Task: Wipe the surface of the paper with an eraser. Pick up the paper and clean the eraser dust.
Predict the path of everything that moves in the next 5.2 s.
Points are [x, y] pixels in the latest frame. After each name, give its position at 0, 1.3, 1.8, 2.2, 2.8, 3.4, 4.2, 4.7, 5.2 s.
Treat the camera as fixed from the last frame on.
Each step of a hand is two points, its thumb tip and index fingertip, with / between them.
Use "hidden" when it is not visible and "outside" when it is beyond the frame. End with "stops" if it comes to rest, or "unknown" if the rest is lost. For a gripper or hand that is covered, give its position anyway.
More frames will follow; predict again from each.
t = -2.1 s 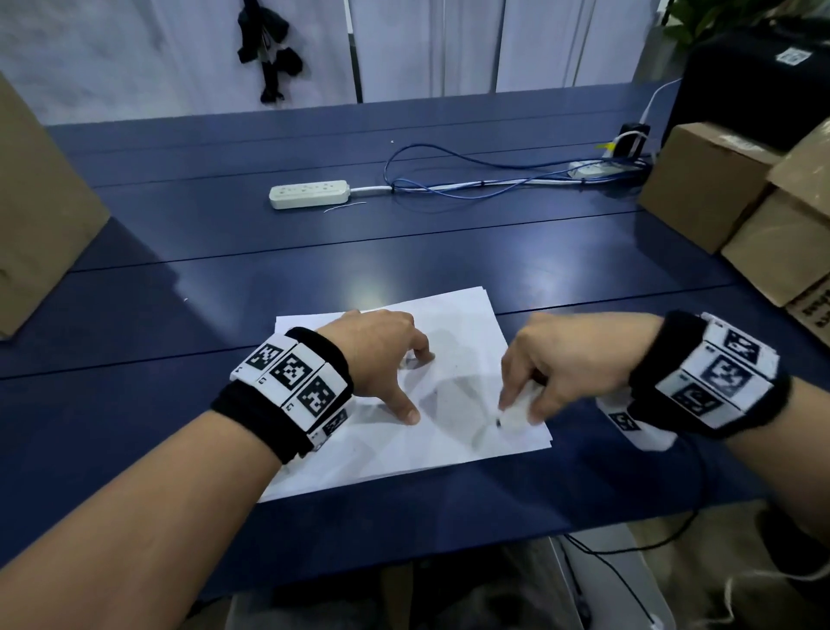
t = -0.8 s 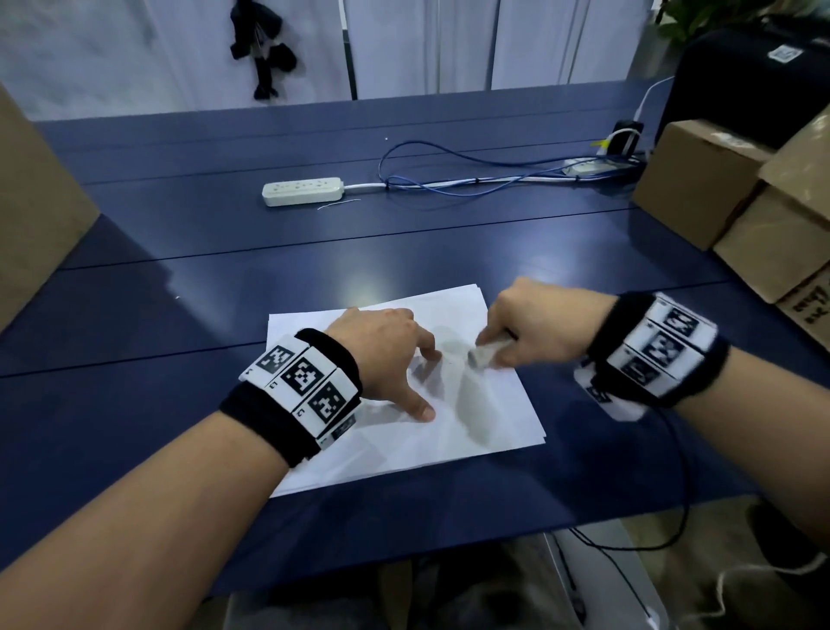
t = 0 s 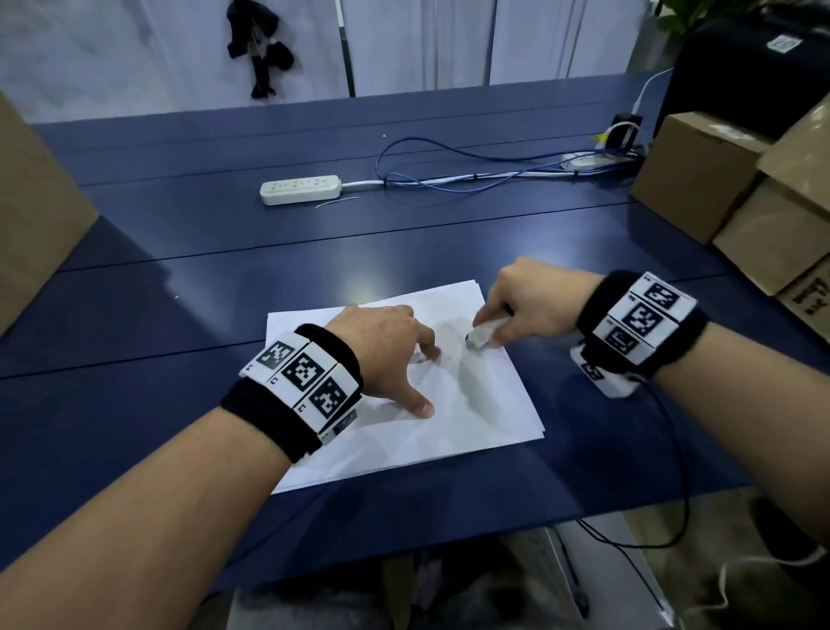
white eraser: [484, 334] [498, 344] [512, 365] [518, 362] [524, 384] [509, 340] [500, 343] [572, 318] hidden
left hand: [438, 413]/[434, 356] [438, 412]/[434, 356] [438, 414]/[433, 355] [437, 413]/[432, 356] [437, 414]/[433, 356] [437, 413]/[432, 356] [433, 412]/[431, 355] [436, 384]/[419, 317] [260, 382]/[233, 400]
right hand: [472, 347]/[477, 337] [485, 353]/[487, 348] [511, 379]/[495, 366] [523, 380]/[498, 367] [530, 398]/[501, 387] [509, 353]/[490, 340] [498, 355]/[486, 345] [580, 329]/[583, 320] [512, 316]/[533, 333]

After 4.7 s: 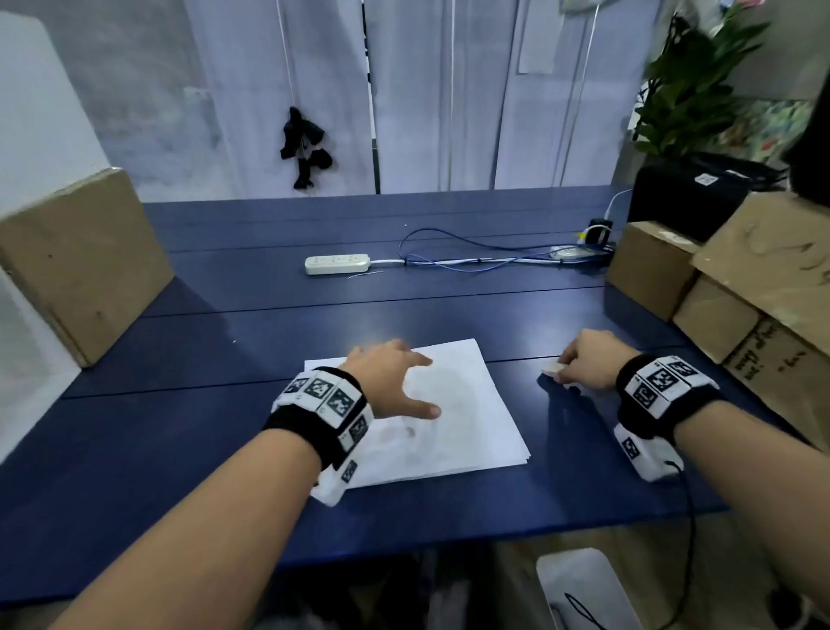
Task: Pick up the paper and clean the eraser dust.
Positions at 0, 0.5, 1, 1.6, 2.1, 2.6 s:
white eraser: [552, 372] hidden hidden hidden [579, 384] [579, 384]
stack of white paper sheets: [418, 421] [418, 421] [401, 415] [404, 413] [434, 487] outside
left hand: [442, 412]/[430, 363] [302, 407]/[278, 421] [332, 416]/[309, 401] [331, 413]/[302, 403] [350, 459]/[344, 472] outside
right hand: [559, 381]/[562, 375] [504, 366]/[520, 380] [461, 368]/[475, 364] [467, 379]/[473, 375] [525, 437]/[509, 441] [594, 616]/[609, 628]

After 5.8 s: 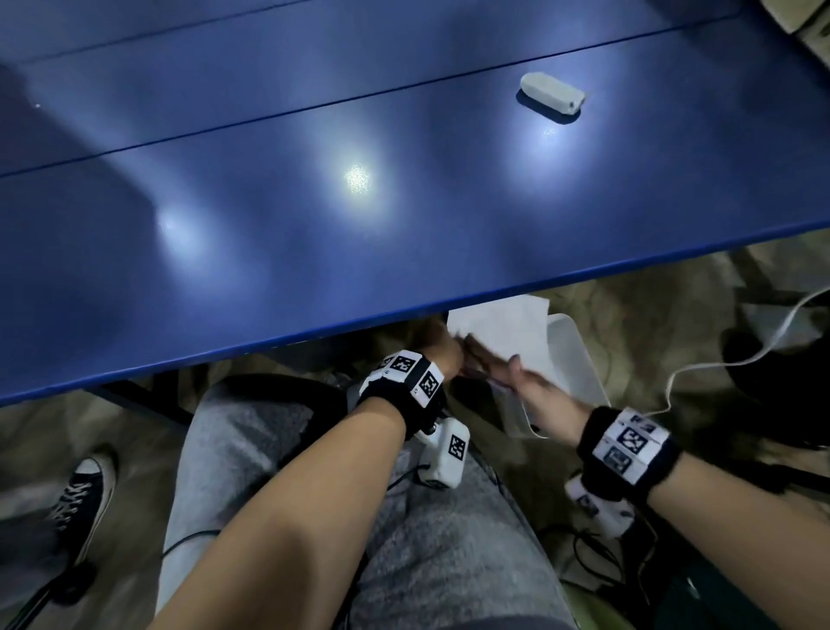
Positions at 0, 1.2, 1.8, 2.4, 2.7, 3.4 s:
stack of white paper sheets: [503, 338] [496, 361] [495, 354] [432, 434] [331, 319] [314, 123]
left hand: [455, 341]/[443, 334] [456, 350]/[440, 349] [439, 344]/[419, 342] [309, 434]/[310, 432] [102, 341]/[124, 384] [193, 110]/[164, 135]
right hand: [500, 355]/[472, 356] [511, 368]/[531, 367] [556, 364]/[555, 392] [540, 369]/[539, 390] [538, 205]/[532, 243] [416, 42]/[439, 53]

